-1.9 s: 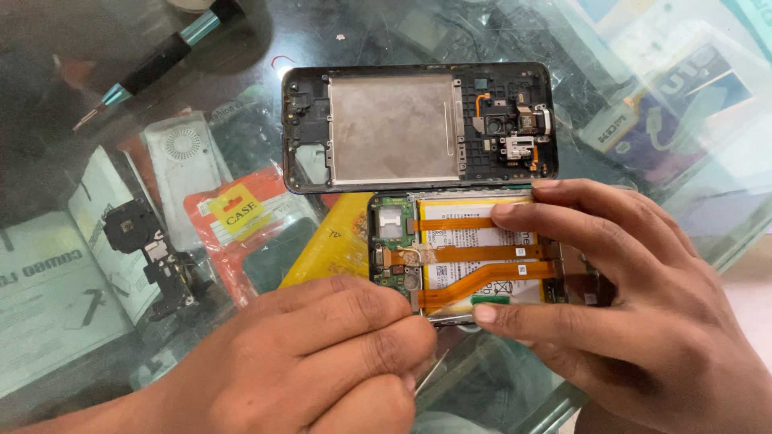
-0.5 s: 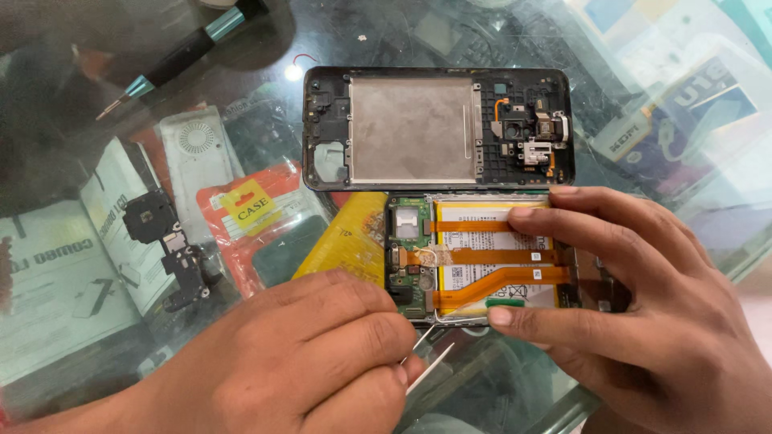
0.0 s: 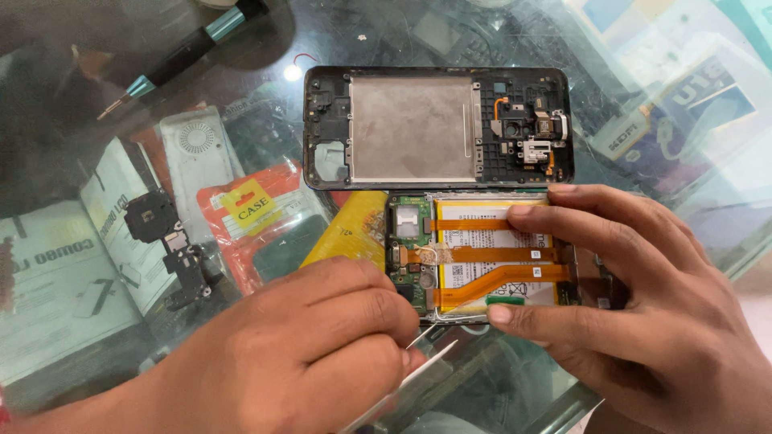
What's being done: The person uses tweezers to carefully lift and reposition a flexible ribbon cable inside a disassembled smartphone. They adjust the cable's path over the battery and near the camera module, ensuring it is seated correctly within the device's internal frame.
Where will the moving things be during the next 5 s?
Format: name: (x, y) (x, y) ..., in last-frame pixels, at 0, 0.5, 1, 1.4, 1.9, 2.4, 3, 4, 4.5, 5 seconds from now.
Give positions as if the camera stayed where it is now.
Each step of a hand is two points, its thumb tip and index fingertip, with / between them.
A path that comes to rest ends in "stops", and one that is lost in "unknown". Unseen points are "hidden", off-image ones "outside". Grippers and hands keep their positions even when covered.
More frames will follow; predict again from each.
metal tweezers: (398, 386) (417, 374) (424, 366) (421, 368) (427, 363) (429, 361) (410, 416) outside outside (456, 427)
opened smartphone with battery and orange ribbon cables: (513, 257) (514, 257) (514, 253) (513, 255) (514, 254) (513, 255) (514, 257) (522, 280) (521, 276) (529, 282)
left hand: (379, 395)/(370, 371) (398, 393)/(378, 377) (397, 403)/(392, 378) (404, 391)/(378, 382) (369, 416)/(372, 369) (378, 410)/(374, 369) (413, 391)/(349, 401) (433, 433)/(413, 432) (429, 423)/(409, 401) outside/(445, 404)
right hand: (526, 344)/(499, 315) (529, 347)/(496, 319) (528, 344)/(499, 318) (530, 347)/(498, 319) (530, 343)/(499, 316) (529, 344)/(498, 319) (542, 344)/(505, 310) (667, 417)/(675, 328) (690, 426)/(668, 323) (667, 413)/(690, 346)

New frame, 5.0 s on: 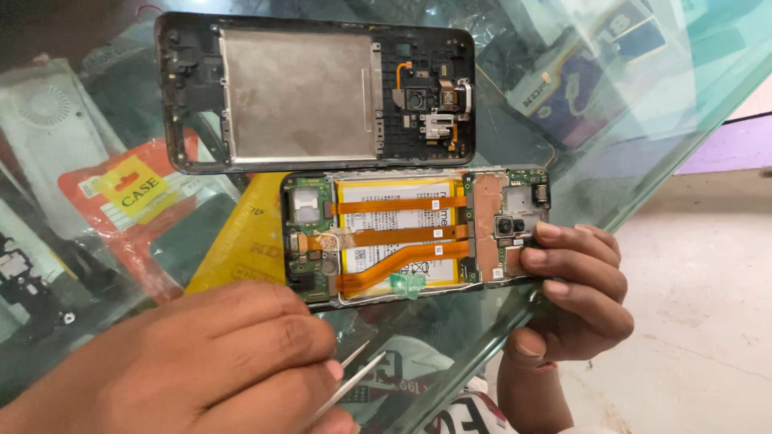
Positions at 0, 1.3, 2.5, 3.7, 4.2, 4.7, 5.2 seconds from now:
metal tweezers: (328, 399) (508, 310) (509, 321) (512, 320) (523, 323) (519, 314) (517, 316)
opened smartphone with battery and orange ribbon cables: (417, 237) (410, 224) stops
left hand: (335, 424)/(317, 380) (479, 343)/(473, 332) (464, 354)/(469, 323) (464, 367)/(462, 339) (473, 360)/(475, 337) (464, 361)/(452, 337) (462, 366)/(455, 337)
right hand: (524, 350)/(554, 285) (545, 309)/(516, 278) (542, 297)/(526, 274) (538, 297)/(574, 261) (538, 300)/(572, 265) stops

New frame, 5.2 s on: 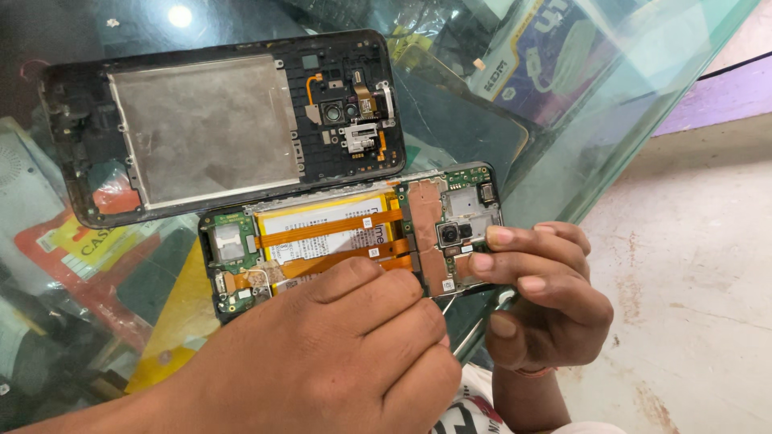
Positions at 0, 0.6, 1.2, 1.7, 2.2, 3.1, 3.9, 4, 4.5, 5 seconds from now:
metal tweezers: (462, 345) (464, 346) (466, 341) (470, 340) (468, 344) (463, 351) hidden hidden hidden outside
opened smartphone with battery and orange ribbon cables: (355, 247) (353, 252) (355, 247) (356, 249) (356, 249) (354, 248) (356, 248) (356, 249) (357, 263) (339, 269)
left hand: (404, 404)/(391, 376) (410, 405)/(393, 378) (411, 394)/(393, 375) (412, 392)/(397, 369) (414, 397)/(396, 379) (420, 404)/(399, 388) (361, 366)/(362, 363) (349, 364)/(342, 373) (362, 384)/(358, 403) outside
right hand: (499, 318)/(539, 277) (499, 320)/(538, 280) (499, 318)/(536, 278) (502, 319)/(541, 282) (500, 319)/(537, 280) (498, 316)/(534, 278) (494, 384)/(462, 289) (489, 408)/(452, 305) outside/(502, 330) (438, 370)/(483, 280)

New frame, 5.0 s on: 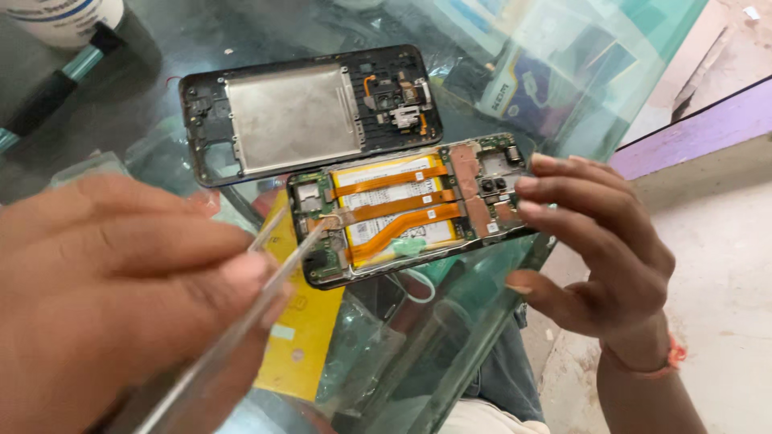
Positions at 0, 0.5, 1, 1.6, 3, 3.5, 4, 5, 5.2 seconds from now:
metal tweezers: (217, 344) (273, 361) (408, 353) (420, 304) (390, 280) (345, 275) (375, 282) (427, 293) (426, 297)
left hand: (239, 329)/(233, 295) (315, 346)/(307, 326) (422, 338)/(403, 326) (423, 318)/(397, 321) (414, 299)/(392, 268) (390, 281)/(371, 232) (381, 357)/(410, 302) (409, 334)/(419, 305) (427, 336)/(424, 315)
right hand: (500, 284)/(528, 208) (462, 253)/(442, 195) (471, 261)/(440, 204) (466, 259)/(445, 201) (474, 262)/(451, 200) (468, 244)/(450, 206) stops

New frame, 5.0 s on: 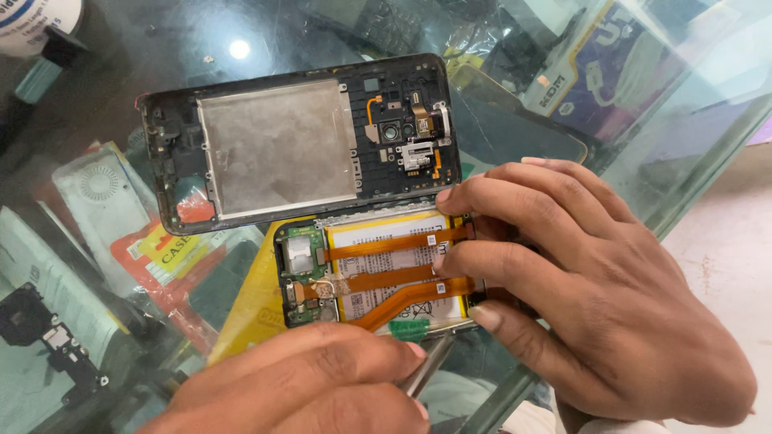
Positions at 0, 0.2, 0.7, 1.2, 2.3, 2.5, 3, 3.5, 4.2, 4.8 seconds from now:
metal tweezers: (416, 380) (416, 380) (410, 380) (400, 390) (451, 374) (452, 372) hidden hidden hidden hidden
left hand: outside/(405, 397) outside/(412, 406) (428, 421)/(420, 393) (421, 422)/(417, 381) (431, 421)/(432, 369) outside/(428, 389) (415, 427)/(447, 390) (428, 397)/(425, 392) (401, 414)/(408, 390) outside/(418, 387)
right hand: (477, 311)/(457, 258) (476, 312)/(457, 262) (473, 312)/(453, 259) (472, 309)/(450, 261) (472, 314)/(456, 260) (472, 311)/(459, 262) (477, 314)/(457, 261) (471, 317)/(457, 260) (468, 323)/(453, 261) (468, 324)/(452, 261)

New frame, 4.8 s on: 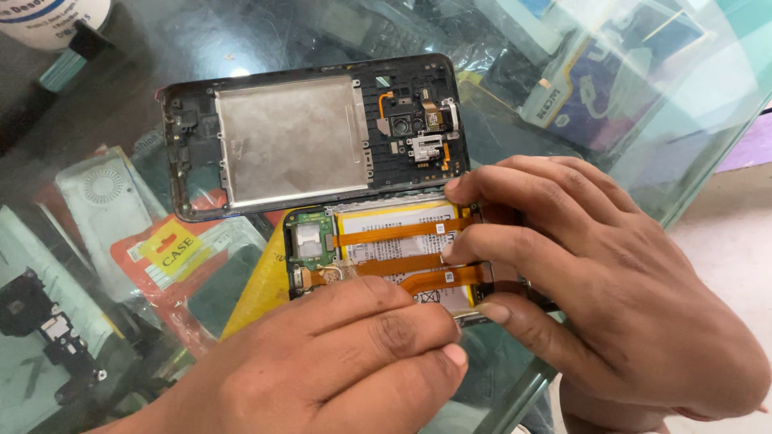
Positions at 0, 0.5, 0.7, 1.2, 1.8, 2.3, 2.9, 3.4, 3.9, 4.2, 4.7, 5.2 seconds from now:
metal tweezers: hidden hidden hidden hidden outside outside outside outside (284, 345) outside hidden hidden
opened smartphone with battery and orange ribbon cables: (420, 263) (418, 261) (414, 262) (418, 261) (422, 250) (423, 241) (422, 240) (416, 240) (426, 331) (448, 332) (459, 330) (444, 325)
left hand: (421, 409)/(442, 356) (403, 399)/(409, 375) (376, 399)/(377, 381) (357, 409)/(354, 396) (128, 415)/(157, 365) (118, 388)/(147, 354) (150, 380)/(177, 354) (169, 370)/(192, 321) (270, 426)/(287, 349) (314, 409)/(338, 416) (334, 427)/outside outside
right hand: (482, 308)/(468, 246) (486, 311)/(465, 249) (484, 309)/(460, 248) (485, 311)/(461, 239) (479, 295)/(455, 232) (465, 333)/(449, 219) (459, 313)/(431, 215) (433, 360)/(413, 228) (496, 376)/(423, 344) (536, 369)/(486, 296) (539, 282)/(545, 203) (516, 305)/(466, 209)

